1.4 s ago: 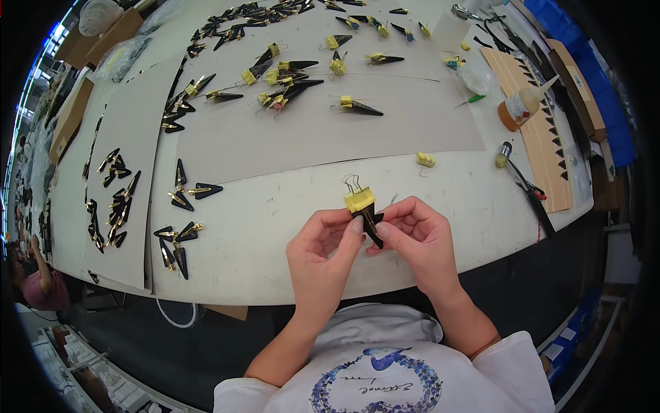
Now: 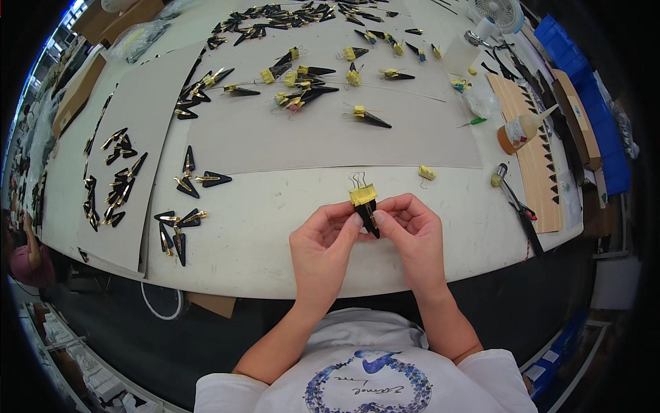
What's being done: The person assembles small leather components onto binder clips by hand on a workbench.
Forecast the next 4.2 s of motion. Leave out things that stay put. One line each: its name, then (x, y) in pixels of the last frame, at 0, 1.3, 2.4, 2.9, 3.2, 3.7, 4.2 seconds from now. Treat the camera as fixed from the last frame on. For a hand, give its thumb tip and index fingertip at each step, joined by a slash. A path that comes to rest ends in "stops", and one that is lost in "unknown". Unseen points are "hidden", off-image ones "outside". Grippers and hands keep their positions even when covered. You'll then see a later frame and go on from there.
left hand: (361, 216)/(361, 206) (356, 210)/(357, 195) stops

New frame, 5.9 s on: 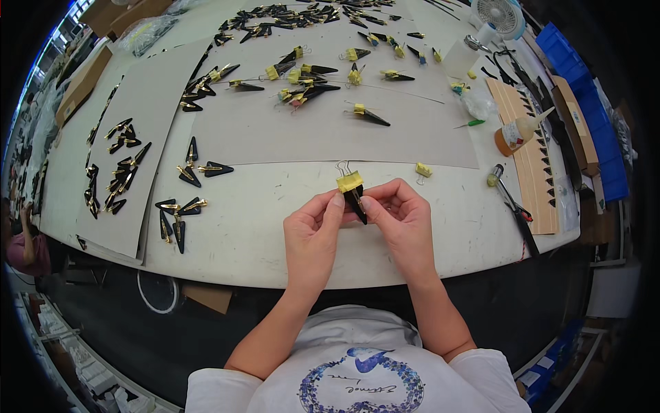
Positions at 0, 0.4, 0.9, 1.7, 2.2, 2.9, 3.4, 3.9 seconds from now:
black leather piece with yellow binder clip: (354, 194) (355, 190) (348, 196) (342, 194) (346, 198) stops
left hand: (344, 198)/(350, 188) (354, 206)/(351, 184) (346, 208)/(347, 196) (341, 206)/(342, 194) (344, 209)/(342, 198) (337, 214)/(334, 204) (343, 212)/(340, 201) (343, 214)/(341, 204)
right hand: (366, 201)/(368, 198) (367, 195)/(367, 193) (370, 207)/(365, 200) (361, 196)/(361, 197) (363, 196)/(362, 196) (365, 212)/(356, 214) (361, 206)/(358, 208) (362, 212)/(362, 208)

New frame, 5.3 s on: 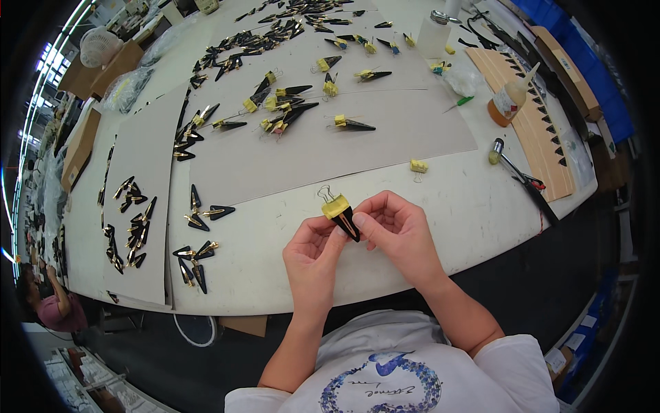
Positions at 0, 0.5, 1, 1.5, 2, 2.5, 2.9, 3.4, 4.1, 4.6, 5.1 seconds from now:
black leather piece with yellow binder clip: (342, 216) (343, 216) (343, 216) (346, 218) (349, 219) stops
left hand: (343, 226)/(341, 219) (346, 228)/(342, 219) (345, 228)/(343, 218) (346, 229)/(346, 219) (347, 229)/(348, 218) stops

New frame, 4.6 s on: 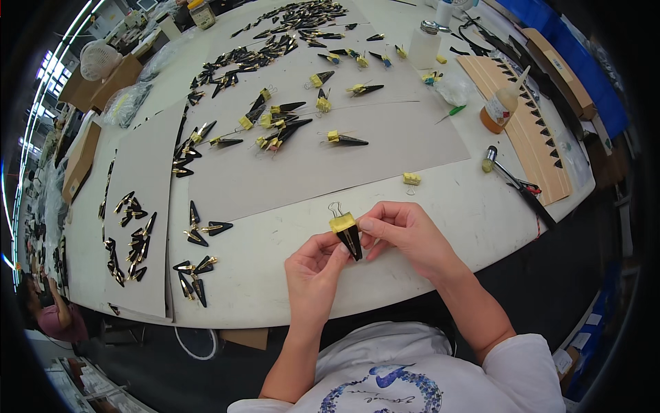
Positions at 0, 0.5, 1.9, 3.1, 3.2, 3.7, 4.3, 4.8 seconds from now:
left hand: (348, 244)/(349, 237) (346, 243)/(346, 235) (340, 240)/(337, 231) (341, 234)/(340, 230) (341, 235)/(340, 229) (335, 233)/(338, 227) stops
right hand: (364, 226)/(361, 230) (364, 224)/(356, 226) (357, 254)/(350, 236) (358, 246)/(358, 241) (358, 246)/(358, 240) (356, 242)/(356, 236) (354, 245)/(354, 239) (352, 246)/(352, 241)

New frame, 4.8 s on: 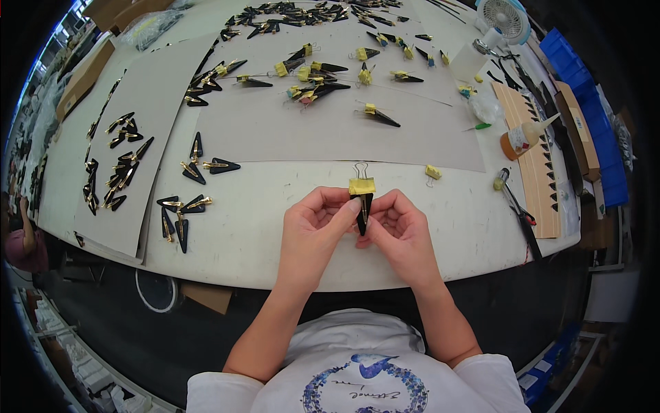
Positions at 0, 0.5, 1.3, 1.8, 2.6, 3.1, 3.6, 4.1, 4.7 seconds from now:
black leather piece with yellow binder clip: (363, 201) (361, 199) (358, 200) (355, 200) (352, 201) (350, 206) (377, 218) (389, 221) (386, 223)
left hand: (355, 202)/(356, 196) (352, 201)/(354, 194) (347, 201)/(352, 198) (343, 201)/(348, 197) (345, 206)/(345, 198) (335, 203)/(340, 193) (357, 241)/(357, 207) (375, 230)/(381, 221) (374, 219)/(384, 218)
right hand: (367, 219)/(368, 214) (365, 219)/(368, 214) (364, 219)/(366, 213) (362, 221)/(364, 213) (360, 223)/(361, 219) (364, 226)/(362, 218) (400, 194)/(391, 196) stops

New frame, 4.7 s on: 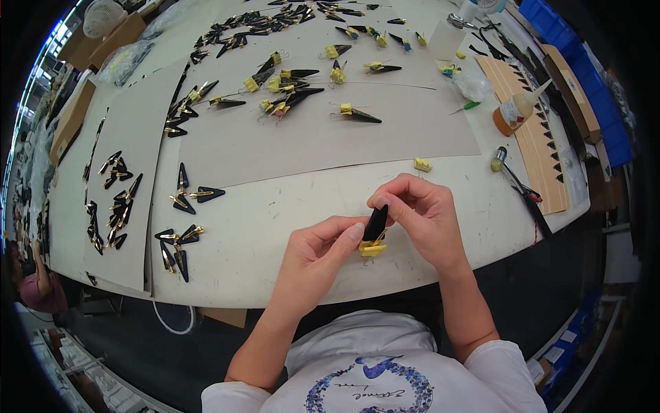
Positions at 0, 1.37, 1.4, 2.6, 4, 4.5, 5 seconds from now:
black leather piece with yellow binder clip: (374, 230) (373, 231) (373, 230) (373, 233) (356, 227) (356, 228) (349, 236)
left hand: (360, 230)/(373, 225) (370, 239)/(374, 224) (371, 239)/(374, 225) (367, 227)/(368, 219) (349, 216)/(350, 213) (352, 211)/(351, 212) (329, 194)/(345, 209)
right hand: (382, 198)/(376, 200) (378, 210)/(372, 210) (378, 211)/(372, 210) (375, 209)/(371, 210) (361, 248)/(360, 228) (363, 247)/(360, 229) (360, 251)/(359, 235)

